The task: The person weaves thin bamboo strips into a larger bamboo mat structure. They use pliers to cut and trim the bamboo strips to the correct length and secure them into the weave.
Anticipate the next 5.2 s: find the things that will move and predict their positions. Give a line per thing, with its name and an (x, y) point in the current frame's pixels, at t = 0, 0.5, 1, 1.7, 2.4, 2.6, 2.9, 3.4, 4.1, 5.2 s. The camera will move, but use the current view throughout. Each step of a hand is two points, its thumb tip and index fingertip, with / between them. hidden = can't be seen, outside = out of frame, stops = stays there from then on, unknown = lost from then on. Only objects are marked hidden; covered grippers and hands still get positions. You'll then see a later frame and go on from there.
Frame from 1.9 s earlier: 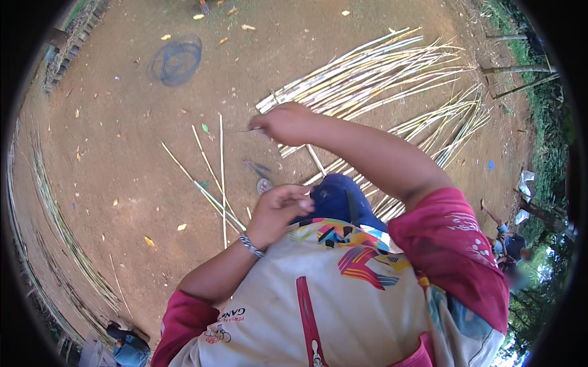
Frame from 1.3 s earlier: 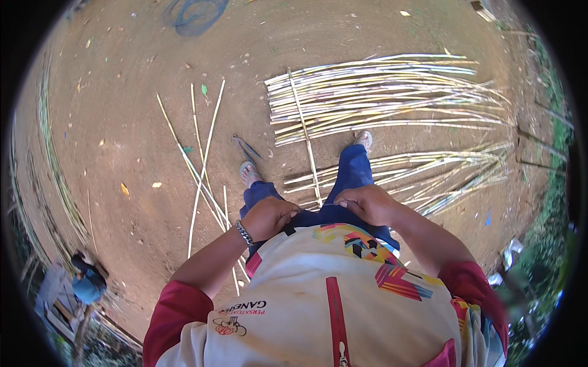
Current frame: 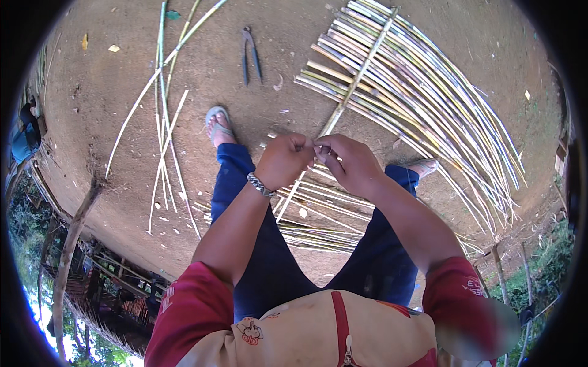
thin tie wire: (315, 147) (332, 142) (321, 147) (323, 148) hidden hidden hidden hidden hidden (341, 108)
pale bamboo pole: (372, 117) (372, 117) (372, 117) (372, 117) (362, 113) (362, 111) stops
left hand: (316, 150)/(310, 158) (329, 140)/(326, 135) (316, 135)/(315, 134) (318, 134)/(320, 137) (322, 89)/(319, 91) (325, 87)/(321, 86) (328, 85)/(323, 83) (329, 84)/(325, 80) (332, 86)/(327, 95) (332, 94)/(331, 95)
right hand: (321, 160)/(319, 144) (335, 149)/(334, 150) (328, 146)/(327, 148) (326, 153)/(324, 153) (359, 108)/(355, 114) (362, 104)/(357, 108) (362, 102)/(357, 105) (362, 102)/(360, 108) (370, 134)/(368, 134) (354, 116)/(354, 113)

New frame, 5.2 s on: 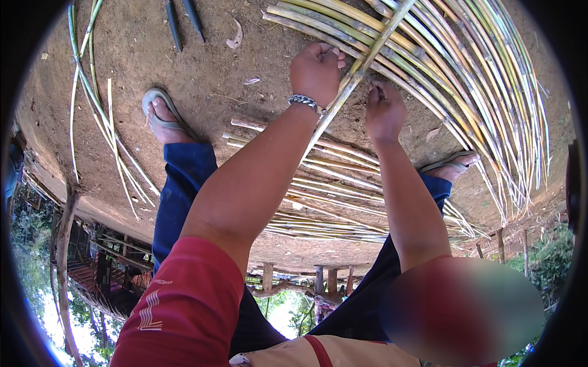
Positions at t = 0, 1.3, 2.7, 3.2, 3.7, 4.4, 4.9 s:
thin tie wire: (354, 73) (363, 76) (377, 94) (384, 113) (383, 150) (350, 83) (326, 78)
left hand: (337, 50)/(337, 51) (336, 60)/(335, 56) (350, 59)/(341, 60) (360, 65)/(352, 60) (358, 69)/(355, 68) (361, 69)/(356, 70) (349, 66)/(353, 64)
right hand: (375, 88)/(374, 83) (365, 78)/(366, 73) (367, 77)/(364, 79) (372, 89)/(368, 87) (376, 84)/(369, 86) (363, 73)/(363, 79) (363, 65)/(366, 72)

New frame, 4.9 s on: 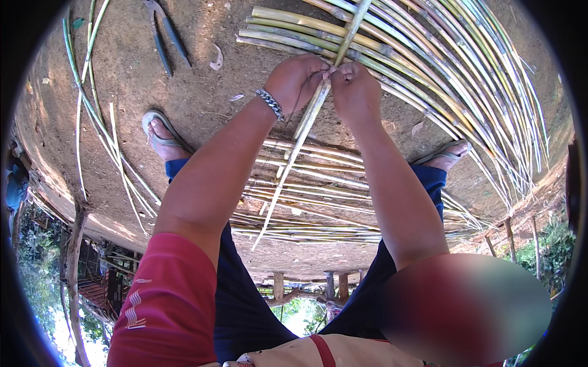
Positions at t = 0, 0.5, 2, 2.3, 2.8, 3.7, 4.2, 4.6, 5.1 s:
thin tie wire: (301, 87) (301, 88) (378, 127) (376, 142) (371, 131) (374, 149) (354, 133) (342, 158) (340, 150)
left hand: (321, 74)/(325, 71) (325, 67)/(329, 63) (358, 67)/(352, 61) (360, 83)/(358, 77) (324, 46)/(324, 36) (325, 70)/(324, 78) (337, 72)/(316, 72) (380, 276)/(379, 242) (339, 275)/(336, 245)
right hand: (333, 70)/(338, 76) (336, 75)/(339, 73) (329, 78)/(330, 66) (321, 84)/(311, 70) (352, 92)/(343, 85) (352, 96)/(345, 89) (334, 111)/(330, 103) (353, 91)/(350, 81) (357, 92)/(352, 80)

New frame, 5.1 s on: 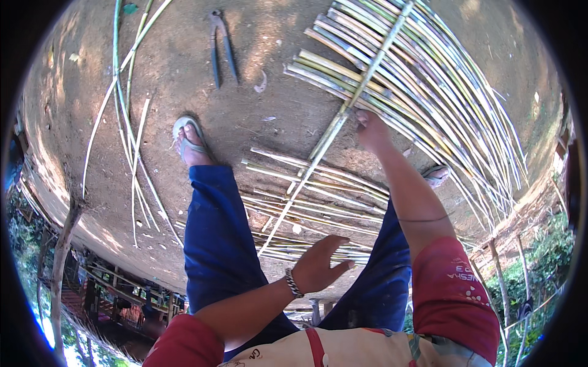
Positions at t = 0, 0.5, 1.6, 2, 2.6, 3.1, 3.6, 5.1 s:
black-handled pliers: (221, 46) (221, 46) (420, 96) (423, 156) (378, 133) (373, 120) (371, 119) (383, 102)
thin tie wire: (363, 170) (363, 170) (363, 170) (363, 170) (363, 170) (363, 170) (363, 170) (431, 152)
left hand: (352, 264)/(347, 241) (357, 283)/(359, 252) (288, 105)/(276, 103) (310, 53)/(280, 59) (320, 52)/(290, 55) (323, 52)/(296, 57) (323, 51)/(296, 53) (350, 114)/(342, 106)
right hand: (361, 124)/(357, 115) (249, 79)/(262, 58) (409, 131)/(411, 123) (412, 186)/(414, 175) (403, 162)/(399, 150) (405, 146)/(395, 135) (400, 146)/(392, 135) (421, 107)/(410, 102)

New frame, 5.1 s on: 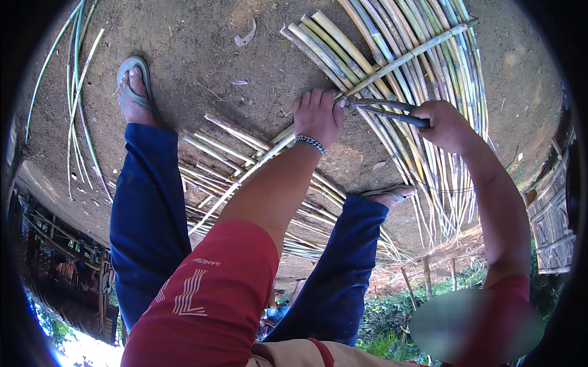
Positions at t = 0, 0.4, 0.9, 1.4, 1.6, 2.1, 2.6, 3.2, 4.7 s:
black-handled pliers: (386, 108) (386, 110) (385, 115) (388, 113) (388, 112) (381, 136) (384, 139) (388, 119) (391, 128)
thin tie wire: (427, 187) (432, 195) (423, 209) (427, 210) (429, 200) (437, 210) hidden hidden (397, 247)
left hand: (338, 105)/(332, 93) (335, 108)/(335, 93) (334, 109)/(337, 93) (339, 109)/(341, 90) (339, 106)/(342, 86) (341, 105)/(343, 87) (366, 100)/(373, 108) (379, 93)/(392, 106) (375, 97)/(384, 106)
right hand: (425, 130)/(415, 119) (425, 134)/(416, 121) (423, 145)/(416, 135) (429, 143)/(422, 130) (427, 145)/(420, 133) (400, 147)/(392, 153) (403, 138)/(387, 147) (406, 150)/(408, 133) (407, 163)/(414, 140)

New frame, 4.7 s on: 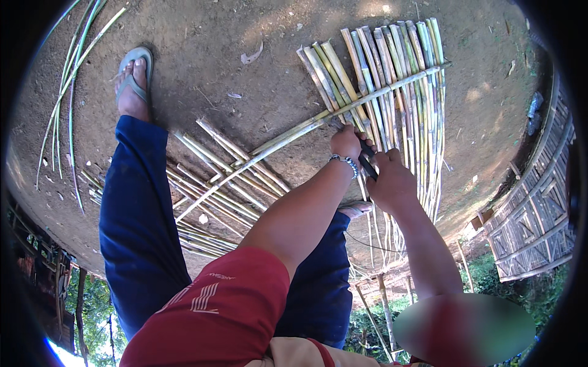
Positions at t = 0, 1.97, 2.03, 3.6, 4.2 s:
black-handled pliers: (360, 150) (363, 136) (363, 138) (319, 151) (341, 152)
thin tie wire: (367, 244) (394, 207) (394, 205) (322, 232) (366, 238)
left hand: (349, 122)/(356, 130) (363, 121)/(359, 129) (363, 121)/(355, 131) (340, 139)/(333, 144) (347, 143)/(343, 146)
right hand: (372, 179)/(380, 160) (378, 153)/(379, 142) (376, 153)/(379, 144) (291, 172)/(302, 163) (340, 179)/(347, 177)

